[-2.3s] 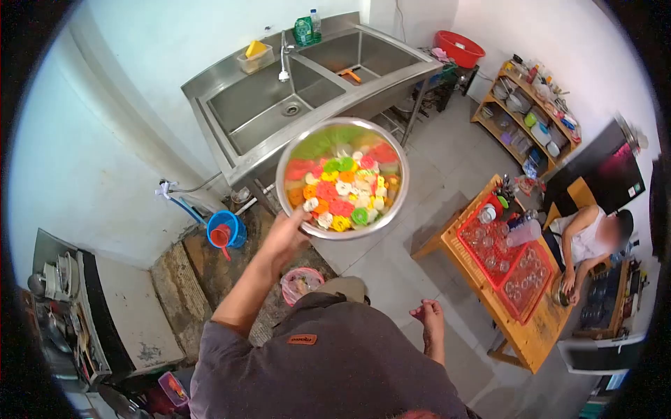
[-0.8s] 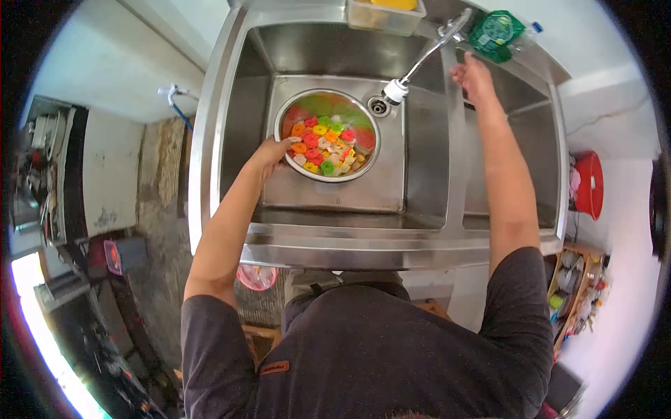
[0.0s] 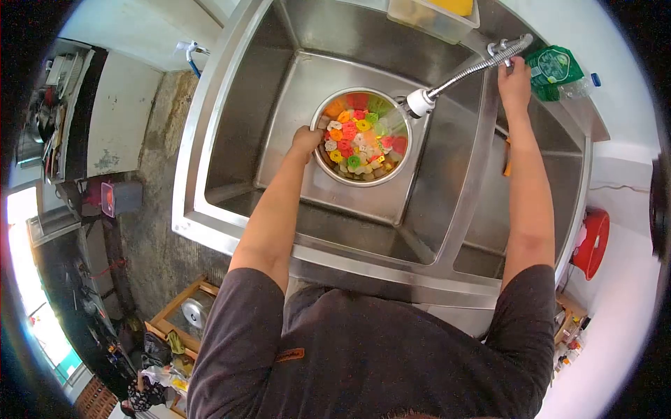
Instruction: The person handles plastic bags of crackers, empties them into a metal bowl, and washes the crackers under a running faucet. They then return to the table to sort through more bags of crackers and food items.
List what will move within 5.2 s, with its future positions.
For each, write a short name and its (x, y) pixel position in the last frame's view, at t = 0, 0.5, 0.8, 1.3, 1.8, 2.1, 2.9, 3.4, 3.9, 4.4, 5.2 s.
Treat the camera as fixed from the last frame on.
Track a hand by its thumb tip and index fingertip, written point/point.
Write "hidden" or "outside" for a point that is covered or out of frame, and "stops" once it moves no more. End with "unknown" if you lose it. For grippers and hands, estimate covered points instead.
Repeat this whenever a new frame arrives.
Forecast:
left hand: (324, 128)/(322, 133) (288, 84)/(292, 83) (282, 107)/(278, 106) (290, 108)/(285, 107) (291, 108)/(286, 105) (291, 109)/(285, 105) stops
right hand: (499, 60)/(510, 60) (399, 119)/(394, 121) (357, 127)/(378, 115) (352, 131)/(368, 108) (359, 136)/(363, 120) (354, 165)/(364, 134) (359, 142)/(369, 116) (351, 140)/(351, 124) (356, 159)/(357, 132) (348, 137)/(356, 107) (373, 117)/(373, 121)

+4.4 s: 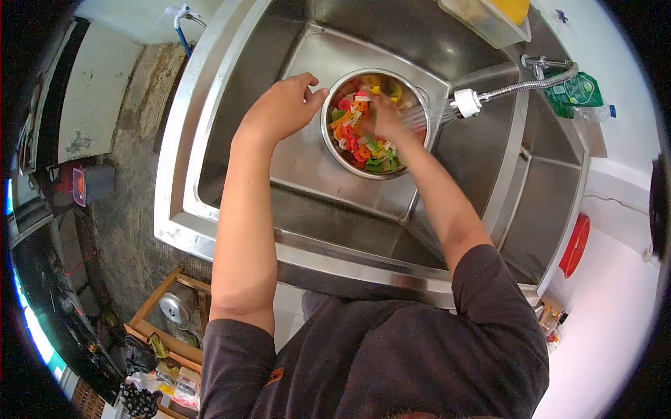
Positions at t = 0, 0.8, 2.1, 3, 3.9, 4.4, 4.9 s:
left hand: (327, 91)/(312, 85) (324, 91)/(312, 84) (328, 93)/(314, 86) (330, 105)/(319, 102) stops
right hand: (362, 125)/(373, 92) (392, 106)/(389, 109) (354, 131)/(353, 111) (372, 157)/(366, 116) (377, 159)/(375, 118) (360, 127)/(367, 92) (361, 111)/(363, 88)

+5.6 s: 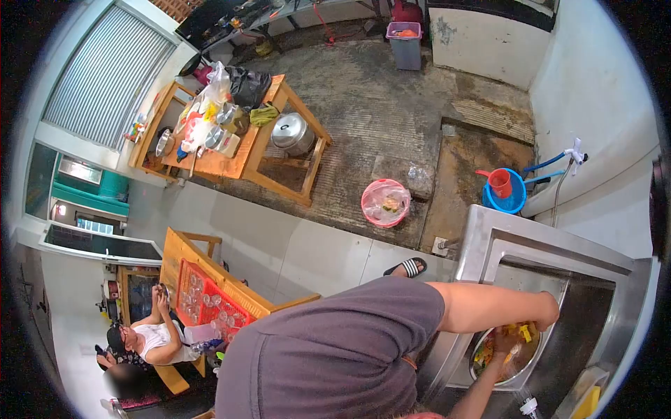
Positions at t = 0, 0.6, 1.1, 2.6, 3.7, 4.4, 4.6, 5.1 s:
right hand: (501, 328)/(516, 324) (518, 353)/(521, 352) (501, 359)/(503, 361) (501, 327)/(520, 321) (515, 344)/(521, 346) (498, 331)/(519, 339) (497, 334)/(517, 338) (510, 328)/(525, 332)

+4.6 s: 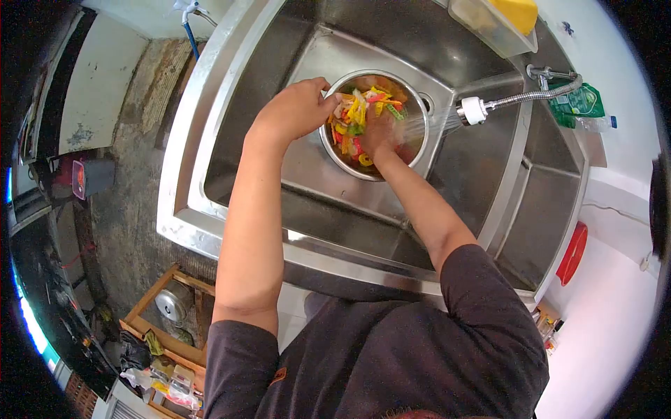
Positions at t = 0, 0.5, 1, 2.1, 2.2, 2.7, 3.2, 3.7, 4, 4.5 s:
right hand: (358, 135)/(371, 105) (349, 121)/(363, 96) (373, 113)/(376, 95) (348, 145)/(352, 112) (353, 138)/(358, 110) (342, 140)/(335, 114) (371, 129)/(381, 99) (343, 134)/(345, 130) (344, 136)/(350, 123) (370, 128)/(372, 116)

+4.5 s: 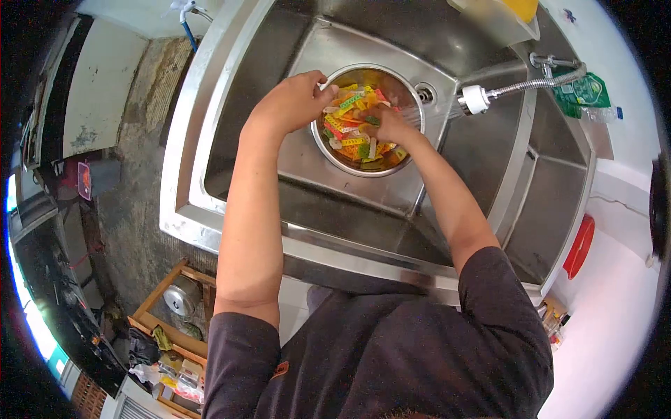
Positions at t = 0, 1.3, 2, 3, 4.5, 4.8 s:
round metal bowl: (367, 119) (394, 127) (373, 134) (404, 179) (420, 172) (402, 166)
pile of colorful crackers: (361, 125) (377, 126) (348, 129) (355, 142) (361, 143) (353, 140)
left hand: (335, 88)/(321, 84) (333, 111)/(332, 108) (288, 119)/(279, 121) (272, 134)/(240, 151) (296, 91)/(296, 118) (285, 94)/(288, 101)
right hand: (368, 119)/(370, 107) (426, 131)/(433, 129) (417, 105)/(414, 89) (419, 101)/(404, 82) (403, 104)/(401, 85) (386, 110)/(394, 85)

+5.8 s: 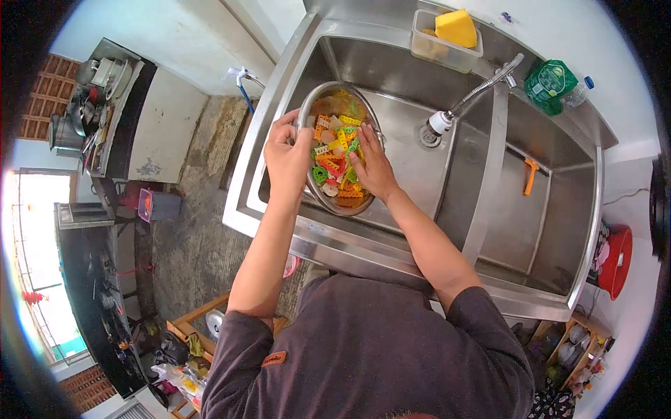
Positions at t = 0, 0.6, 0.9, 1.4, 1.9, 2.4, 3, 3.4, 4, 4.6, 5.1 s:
round metal bowl: (340, 149) (342, 149) (342, 149) (343, 148) (349, 146) (348, 147) (355, 146) stops
pile of colorful crackers: (339, 157) (340, 157) (340, 157) (341, 157) (347, 156) (346, 157) (353, 154) (353, 153) (353, 153) (353, 154) (366, 156)
left hand: (309, 130)/(307, 143) (310, 129)/(305, 144) (313, 129)/(308, 144) (316, 129)/(311, 143) (322, 128)/(316, 143) (331, 128)/(321, 142) (343, 124)/(331, 137) (345, 123)/(338, 136) (344, 122)/(330, 137) (340, 122)/(330, 136) (311, 130)/(316, 122)

